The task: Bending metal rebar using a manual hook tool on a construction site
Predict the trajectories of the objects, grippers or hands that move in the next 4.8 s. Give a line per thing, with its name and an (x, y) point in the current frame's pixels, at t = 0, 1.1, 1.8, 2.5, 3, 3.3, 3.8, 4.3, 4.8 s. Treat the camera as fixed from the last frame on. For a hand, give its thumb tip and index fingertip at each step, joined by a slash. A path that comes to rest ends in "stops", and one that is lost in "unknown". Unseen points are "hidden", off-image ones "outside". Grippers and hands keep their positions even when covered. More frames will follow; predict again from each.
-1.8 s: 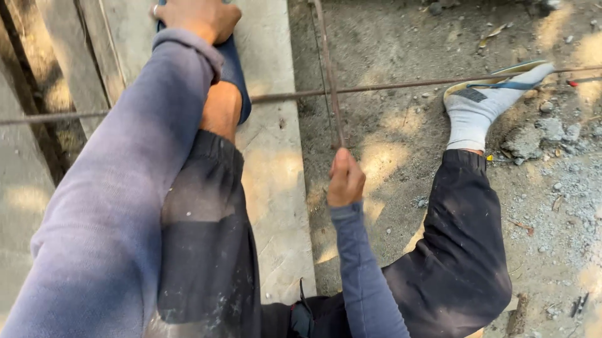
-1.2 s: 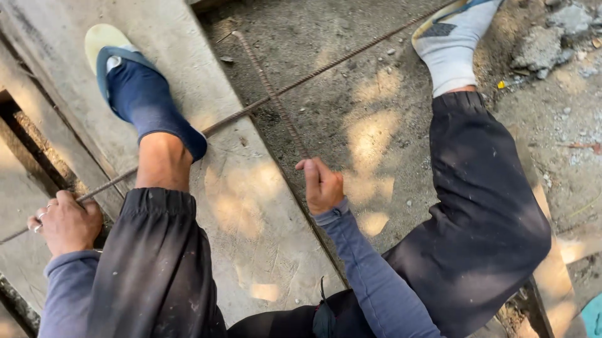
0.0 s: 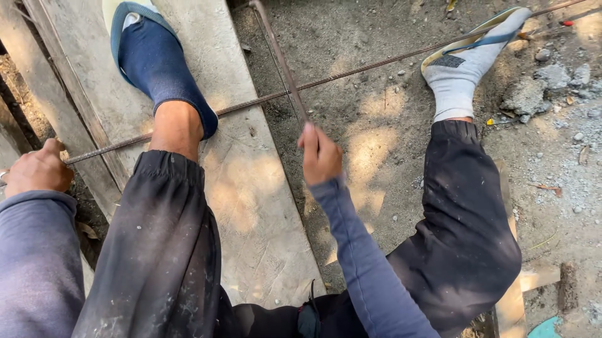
hacksaw with bent rebar frame: (285, 75) (308, 118) (292, 59) (327, 160) (293, 71) (326, 143) (325, 137) (283, 59) (333, 157)
left hand: (60, 169)/(61, 153) (66, 160)/(73, 159) (74, 163)/(76, 156) (69, 161)/(73, 160) (75, 162)/(73, 164) (83, 156)/(85, 153) (93, 152)/(91, 152) (93, 156)/(92, 153) (89, 149)/(92, 151)
right hand: (309, 131)/(300, 147) (329, 182)/(318, 195) (314, 132)/(302, 146) (351, 221)/(335, 237) (323, 127)/(312, 148) (353, 212)/(337, 229) (353, 198)/(336, 217) (318, 117)/(310, 139) (360, 219)/(345, 235)

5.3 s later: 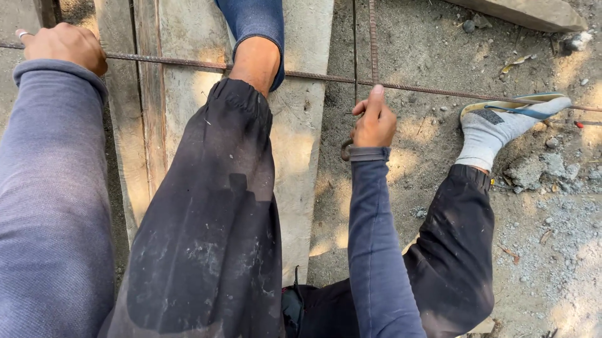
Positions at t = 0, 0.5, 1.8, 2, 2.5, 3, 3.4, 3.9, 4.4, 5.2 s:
hacksaw with bent rebar frame: (367, 33) (362, 156) (364, 131) (370, 46) (365, 115) (368, 78) (361, 54) (364, 151) (360, 46) (364, 128)
left hand: (87, 53)/(84, 53) (90, 57)/(85, 55) (94, 60)/(92, 58) (99, 60)/(94, 57) (102, 61)/(98, 56) (95, 42)/(97, 53) (89, 44)/(91, 54) (100, 60)/(93, 65) (103, 69)/(99, 74) (105, 71)/(109, 77)
right hand: (379, 90)/(355, 112) (370, 222)/(346, 233) (371, 193)/(348, 203) (378, 113)/(354, 130) (365, 185)/(347, 196) (375, 142)/(353, 156) (368, 116)/(348, 131) (373, 215)/(347, 228) (372, 100)/(349, 122) (367, 191)/(345, 206)

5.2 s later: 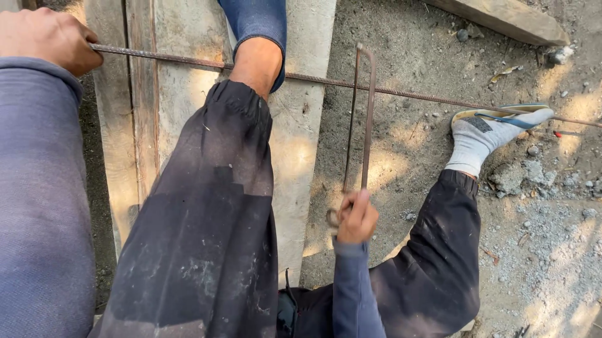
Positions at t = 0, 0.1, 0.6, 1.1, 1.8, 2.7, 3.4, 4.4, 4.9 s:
hacksaw with bent rebar frame: (362, 127) (365, 87) (365, 59) (360, 142) (363, 90) (368, 41) (365, 120) (360, 125) (371, 87)
left hand: (82, 54)/(86, 60) (85, 54)/(90, 58) (83, 53)/(82, 64) (89, 47)/(90, 59) (90, 48)/(91, 47) (87, 54)/(89, 54) (102, 56)/(90, 55) (97, 50)/(95, 45) (97, 55)/(99, 53)
right hand: (363, 191)/(341, 205) (366, 152)/(344, 167) (367, 129)/(344, 142) (368, 204)/(345, 215) (359, 162)/(341, 176) (372, 108)/(349, 123) (366, 184)/(344, 197) (357, 193)/(336, 204) (376, 149)/(352, 163)

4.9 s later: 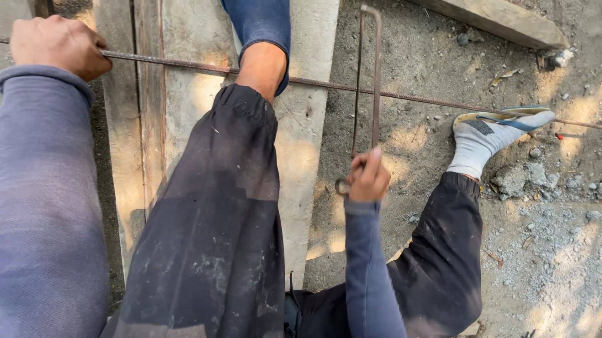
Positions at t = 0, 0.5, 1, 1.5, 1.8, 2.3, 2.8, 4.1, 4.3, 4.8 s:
hacksaw with bent rebar frame: (370, 89) (365, 82) (362, 147) (367, 39) (364, 107) (367, 94) (366, 59) (371, 57) (370, 59) (366, 92)
left hand: (97, 60)/(100, 58) (89, 60)/(90, 63) (89, 56)/(91, 59) (97, 49)/(89, 50) (93, 53)/(87, 54) (93, 50)/(91, 50) (90, 57)/(86, 54) (97, 55)/(91, 57) (89, 56)/(87, 62) (93, 60)/(94, 59)
right hand: (376, 151)/(352, 165) (365, 149)/(343, 161) (367, 211)/(342, 221) (378, 97)/(355, 115) (363, 178)/(342, 187) (372, 159)/(348, 170) (369, 125)/(346, 137) (380, 117)/(353, 133) (379, 123)/(354, 138) (370, 157)/(349, 166)

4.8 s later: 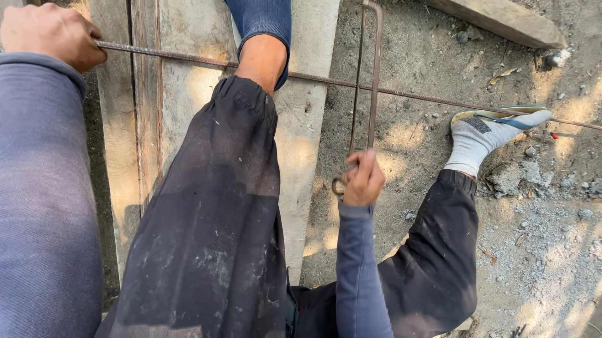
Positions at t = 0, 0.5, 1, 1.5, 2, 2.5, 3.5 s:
hacksaw with bent rebar frame: (368, 89) (367, 138) (370, 39) (363, 148) (374, 37) (367, 90) (363, 59)
right hand: (370, 155)/(348, 163) (377, 201)/(348, 210) (374, 96)/(353, 114) (362, 216)/(341, 226) (382, 92)/(359, 112) (364, 161)/(344, 175) (369, 122)/(347, 140)

